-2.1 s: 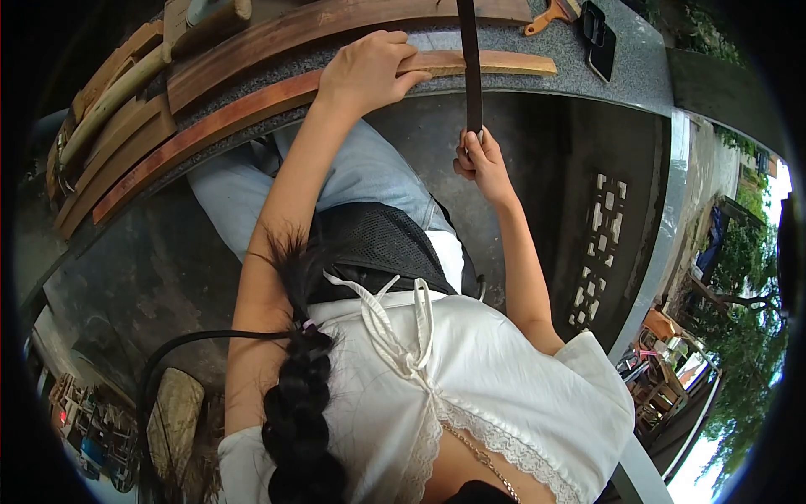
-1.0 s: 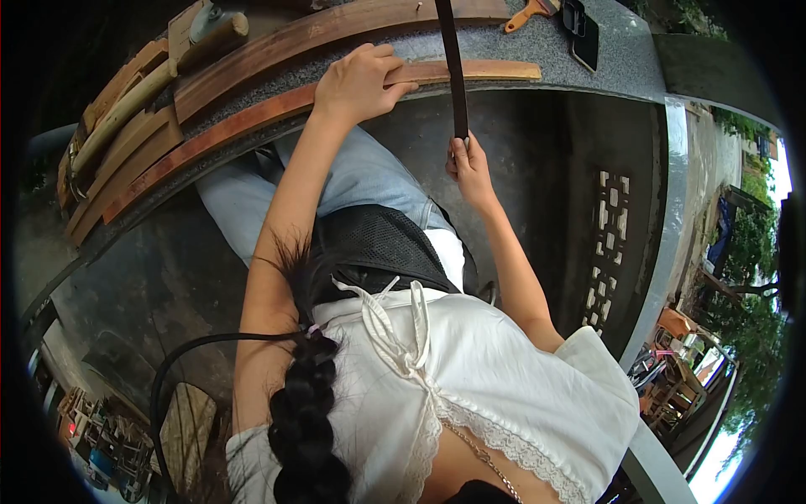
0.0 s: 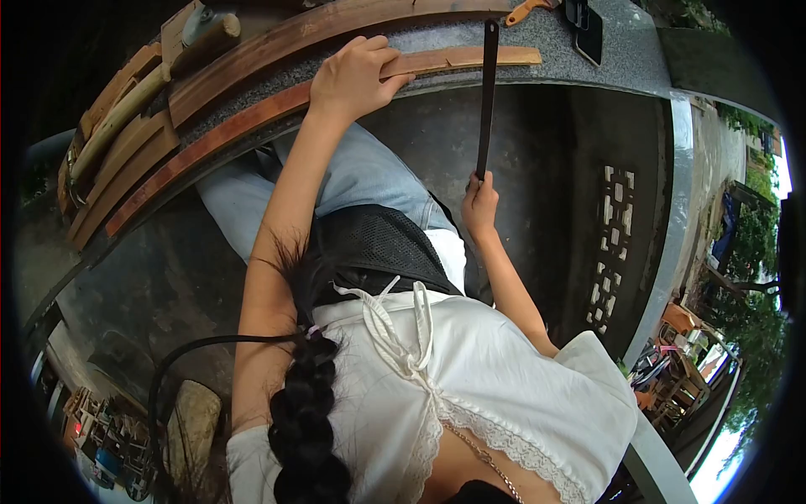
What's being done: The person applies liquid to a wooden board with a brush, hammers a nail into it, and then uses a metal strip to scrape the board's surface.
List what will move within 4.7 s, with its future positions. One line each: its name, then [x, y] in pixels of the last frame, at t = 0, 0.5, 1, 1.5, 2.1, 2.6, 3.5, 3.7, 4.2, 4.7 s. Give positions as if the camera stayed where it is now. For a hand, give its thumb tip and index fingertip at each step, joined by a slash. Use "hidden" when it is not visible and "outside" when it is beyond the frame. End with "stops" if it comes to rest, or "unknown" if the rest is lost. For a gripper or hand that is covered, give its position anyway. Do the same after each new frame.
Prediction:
long dark metal strip (saw blade): [487, 103] [454, 102] [453, 82] [448, 60] [453, 78] [455, 95] [461, 76] [462, 78] [455, 56] [470, 117]
right hand: [471, 173]/[471, 175] [458, 165]/[460, 164] [451, 148]/[456, 141] [451, 129]/[455, 128] [447, 143]/[452, 138] [453, 165]/[457, 160] [450, 148]/[454, 146] [453, 143]/[457, 142] [451, 116]/[454, 115] [469, 190]/[471, 192]

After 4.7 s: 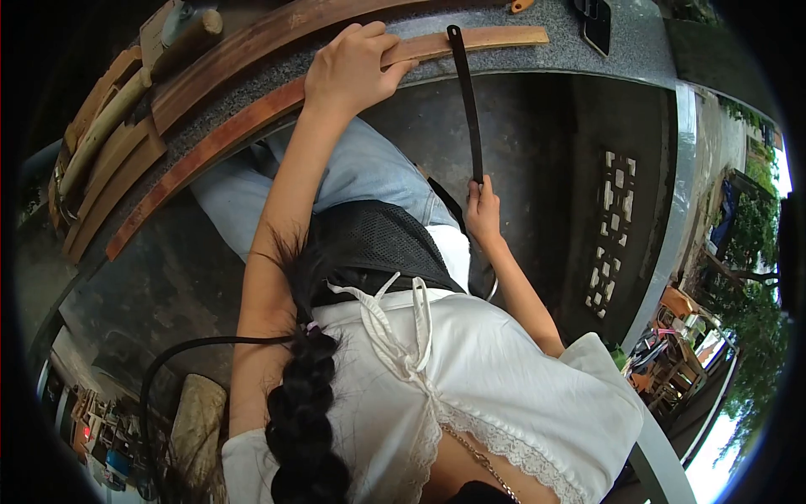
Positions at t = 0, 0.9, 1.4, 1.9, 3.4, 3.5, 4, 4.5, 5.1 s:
long dark metal strip (saw blade): [471, 107] [513, 123] [591, 94] [569, 86] [590, 88] [569, 75] [458, 42] [458, 45] [460, 54]
left hand: [412, 62]/[394, 42] [411, 68]/[396, 44] [413, 66]/[397, 45] [414, 66]/[399, 42] [461, 84]/[453, 62] [439, 64]/[430, 37] [428, 63]/[411, 38] [431, 66]/[417, 44] [428, 72]/[416, 53]
right hand: [470, 183]/[473, 184] [537, 213]/[534, 227] [548, 126]/[534, 128] [527, 120]/[512, 123] [549, 102]/[533, 99] [533, 97]/[516, 97] [454, 108]/[457, 112] [456, 117]/[461, 115] [456, 133]/[460, 131]

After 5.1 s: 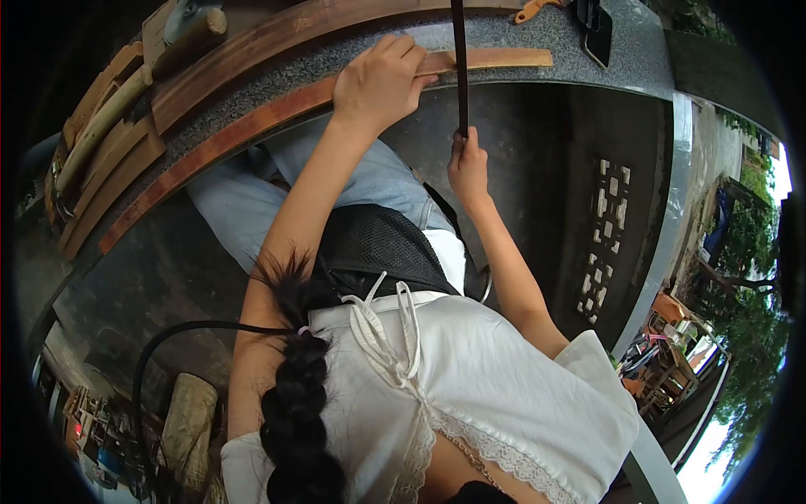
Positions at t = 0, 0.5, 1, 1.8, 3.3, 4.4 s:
long dark metal strip (saw blade): [461, 63] [460, 96] [462, 74] [456, 79] [519, 116] [470, 70]
right hand: [454, 141]/[458, 139] [456, 161]/[460, 160] [456, 148]/[458, 147] [453, 153]/[455, 152] [509, 213]/[514, 214] [464, 135]/[457, 147]

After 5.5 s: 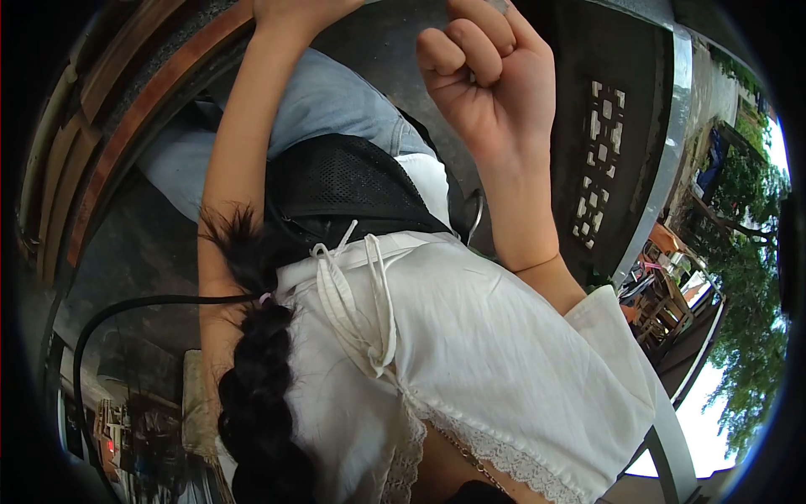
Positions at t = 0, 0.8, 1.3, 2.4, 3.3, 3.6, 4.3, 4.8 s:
long dark metal strip (saw blade): [500, 4] outside outside outside outside outside outside outside
right hand: outside outside outside [443, 32]/[449, 35] [440, 60]/[444, 58] [429, 38]/[433, 38] [430, 38]/[434, 41] [421, 22]/[424, 23]

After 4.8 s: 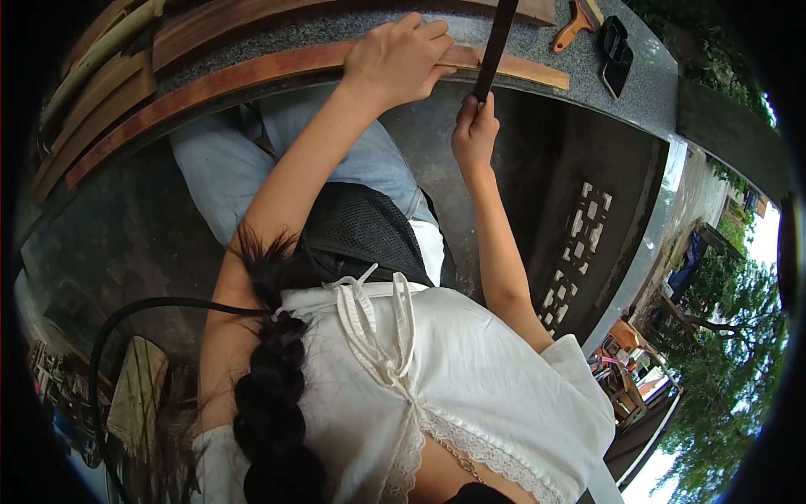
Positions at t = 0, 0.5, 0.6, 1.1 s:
long dark metal strip (saw blade): [497, 38] [495, 52] [487, 92] [485, 96]
right hand: [463, 108]/[465, 110] [463, 126]/[465, 128] [465, 152]/[467, 150] [462, 160]/[465, 158]

